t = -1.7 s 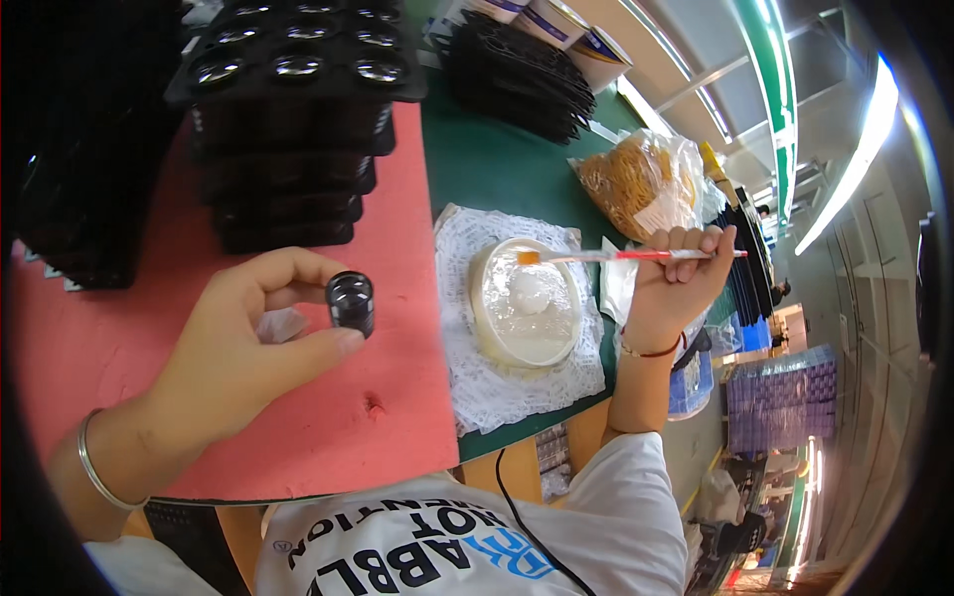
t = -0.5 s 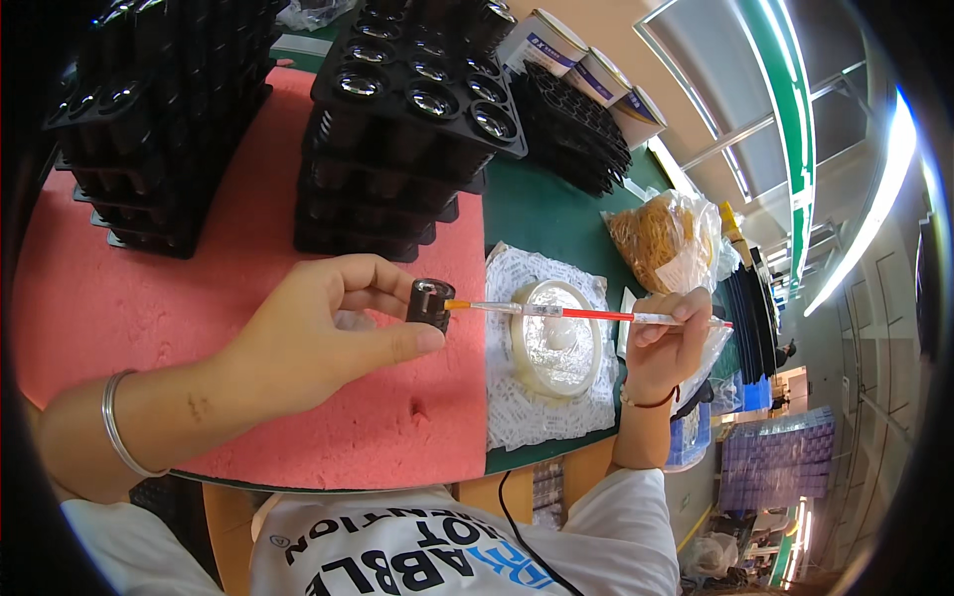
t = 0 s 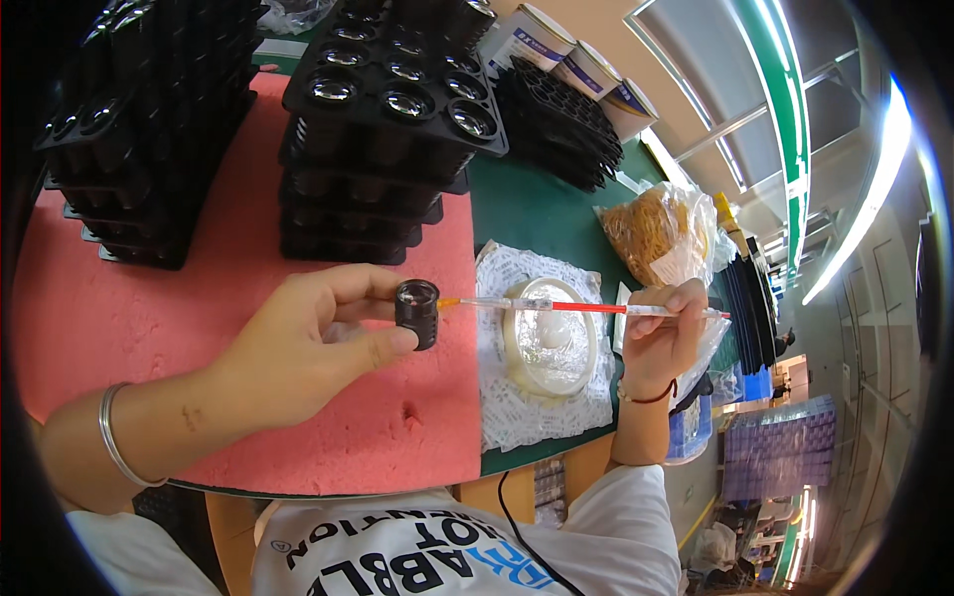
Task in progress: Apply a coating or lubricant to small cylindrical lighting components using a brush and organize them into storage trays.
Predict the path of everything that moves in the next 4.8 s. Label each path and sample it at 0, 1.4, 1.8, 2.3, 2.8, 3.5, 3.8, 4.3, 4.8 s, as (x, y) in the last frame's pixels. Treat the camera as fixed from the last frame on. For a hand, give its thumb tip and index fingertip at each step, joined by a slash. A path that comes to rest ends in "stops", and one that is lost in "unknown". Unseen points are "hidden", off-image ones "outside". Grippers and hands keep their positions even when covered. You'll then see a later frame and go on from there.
red-handled paintbrush: (583, 307) (593, 299) (617, 297) (614, 300) (629, 297) (650, 285) (624, 258) (576, 281) (565, 290)
black cylindrical lens component: (416, 313) (421, 328) hidden (99, 73) hidden hidden hidden hidden hidden
black cylindrical lens component: hidden hidden outside outside outside outside (455, 380) (415, 274) (417, 270)
right hand: (706, 301)/(674, 309) (706, 284)/(679, 297) (724, 292)/(702, 303) (720, 291)/(696, 304) (727, 294)/(703, 304) (736, 288)/(710, 291) (724, 272)/(702, 278) (684, 289)/(661, 285) (667, 306)/(652, 296)

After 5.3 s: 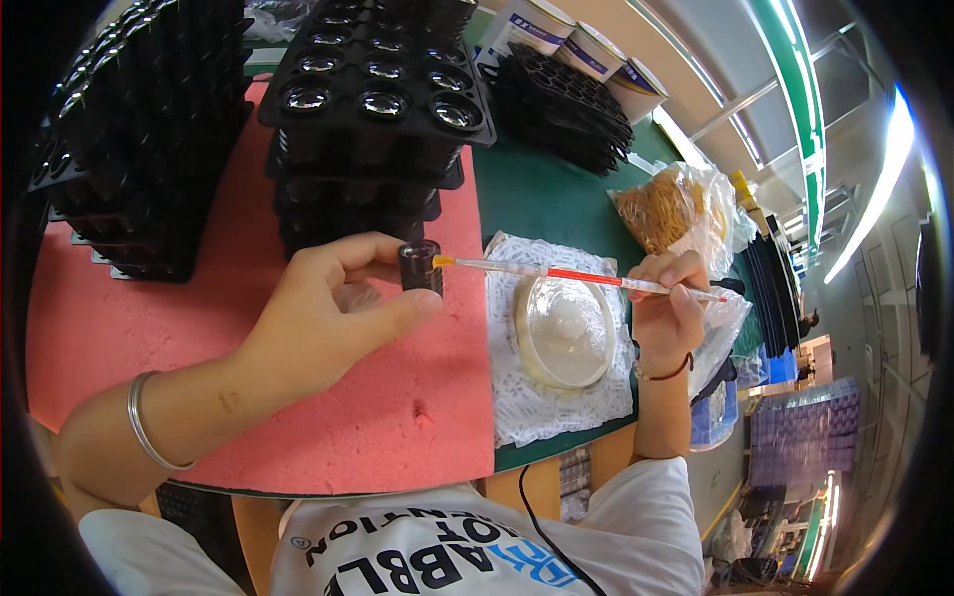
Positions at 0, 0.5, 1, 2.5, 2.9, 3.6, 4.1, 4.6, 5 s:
red-handled paintbrush: (583, 276) (594, 265) (581, 293) (632, 250) (635, 252) (645, 261) (651, 272) (655, 277) (618, 281)
black cylindrical lens component: (420, 268) (423, 271) (430, 278) hidden (63, 124) hidden hidden hidden hidden
black cylindrical lens component: hidden hidden hidden outside outside outside outside (511, 287) (425, 317)
right hand: (682, 290)/(666, 283) (688, 278)/(671, 274) (700, 284)/(666, 285) (722, 270)/(693, 265) (719, 272)/(691, 268) (718, 279)/(692, 275) (718, 278)/(690, 278) (730, 281)/(702, 280) (731, 277)/(705, 286)

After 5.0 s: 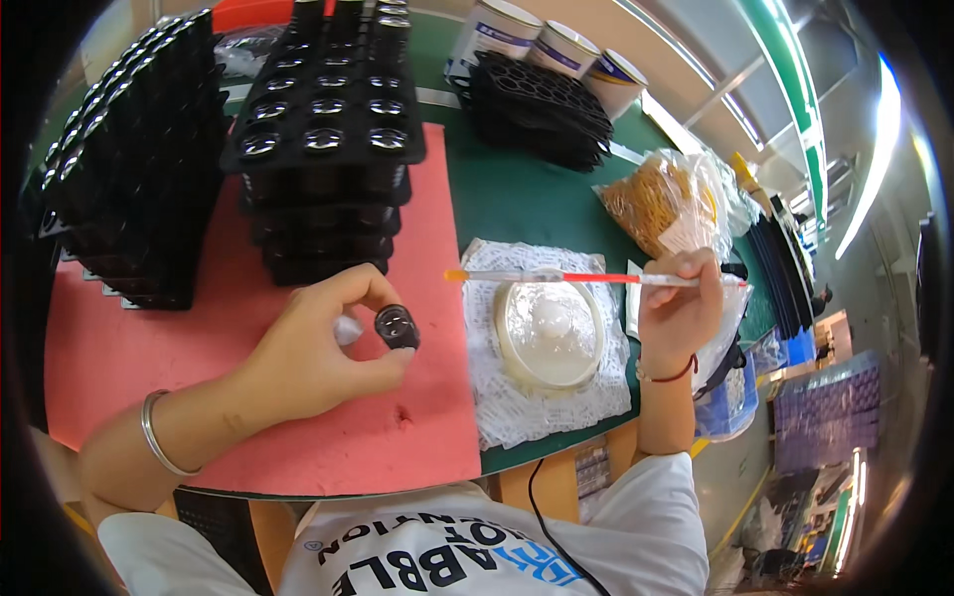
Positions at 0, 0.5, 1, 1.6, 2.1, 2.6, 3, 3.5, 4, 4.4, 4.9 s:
red-handled paintbrush: (596, 277) (584, 303) (573, 309) (568, 295) (628, 273) (660, 328) (653, 308) (602, 292) (580, 301) (580, 294) (586, 312)
black cylindrical lens component: (396, 328) (394, 305) (397, 300) (396, 297) (391, 303) (390, 310) (400, 311) (412, 303) (410, 297) stops
left hand: (400, 355)/(391, 327) (410, 335)/(404, 323) (413, 334)/(397, 319) (404, 332)/(399, 316) (406, 340)/(393, 306) (397, 339)/(389, 301) (399, 337)/(396, 300) (412, 335)/(404, 303) (414, 335)/(403, 303) (404, 323)/(401, 294) (411, 325)/(400, 294)
right hand: (715, 261)/(688, 273) (691, 296)/(676, 281) (686, 303)/(668, 296) (672, 297)/(655, 290) (749, 288)/(708, 288) (765, 354)/(720, 346) (763, 296)/(719, 313) (735, 288)/(704, 286) (704, 307)/(680, 301) (698, 300)/(675, 297) (720, 297)/(682, 301)

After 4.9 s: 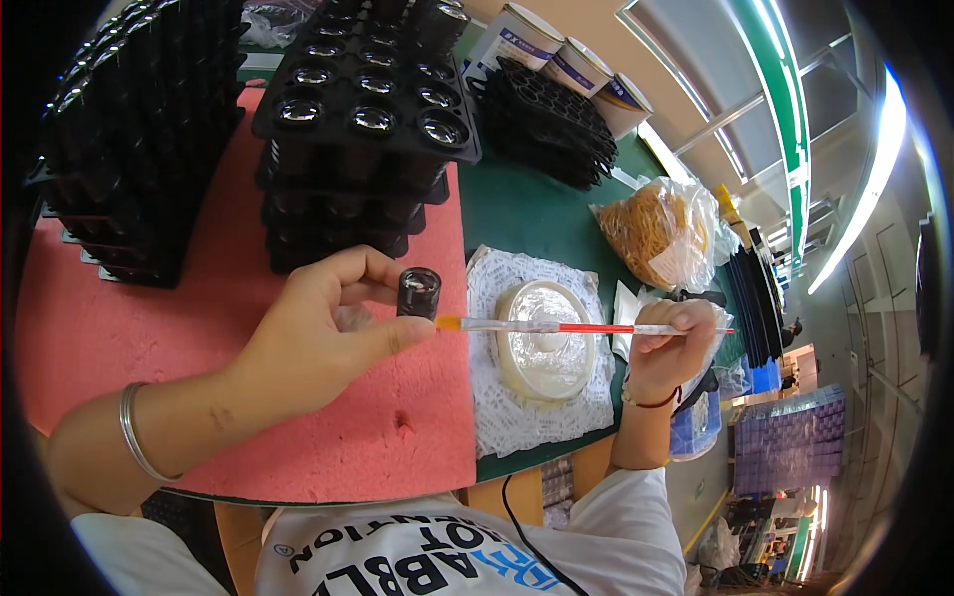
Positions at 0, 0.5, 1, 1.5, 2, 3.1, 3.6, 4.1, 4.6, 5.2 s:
red-handled paintbrush: (586, 328) (577, 315) (583, 312) (593, 318) (602, 283) (632, 269) (634, 269) (640, 270) (640, 272) (633, 277)
black cylindrical lens component: (417, 294) (418, 297) (419, 302) (418, 303) (433, 334) hidden (57, 137) stops
left hand: (424, 328)/(412, 294) (420, 337)/(411, 298) (420, 335)/(421, 303) (412, 338)/(415, 298) (431, 380)/(431, 329) unknown
right hand: (714, 324)/(678, 324) (702, 317)/(663, 317) (701, 307)/(666, 309) (714, 307)/(678, 313) (709, 292)/(678, 297) (713, 283)/(687, 287) (711, 282)/(688, 285) (711, 281)/(687, 283) (712, 282)/(687, 285) (706, 277)/(683, 281)

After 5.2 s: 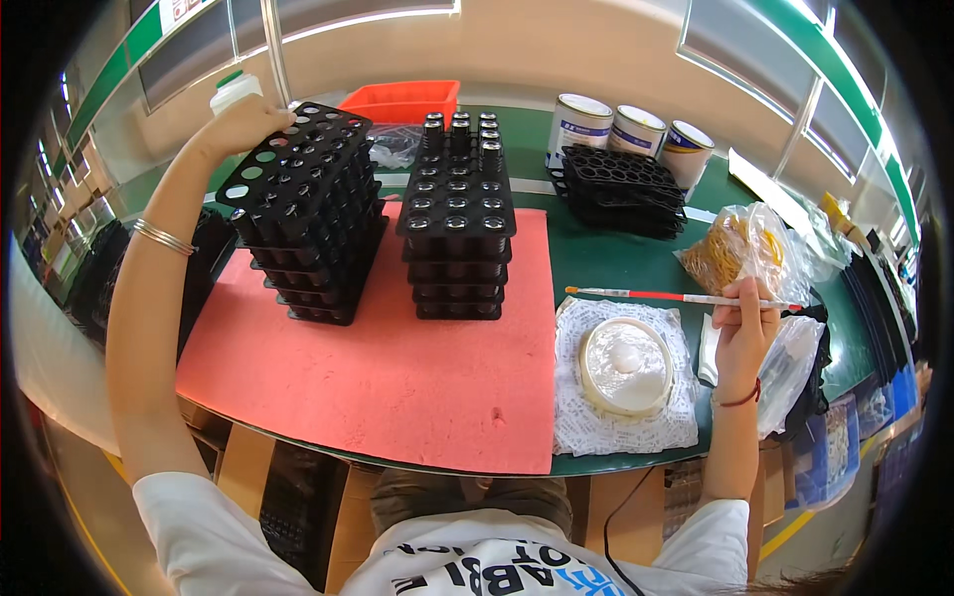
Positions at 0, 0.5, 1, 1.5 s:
black perforated plastic tray: (295, 155) (294, 171) stops
left hand: (291, 115)/(276, 134) (336, 125)/(280, 147) (343, 147)/(285, 154) (299, 127)/(260, 98)
right hand: (752, 280)/(732, 291) (749, 279)/(728, 289) (758, 271)/(741, 282) (721, 253)/(711, 273)

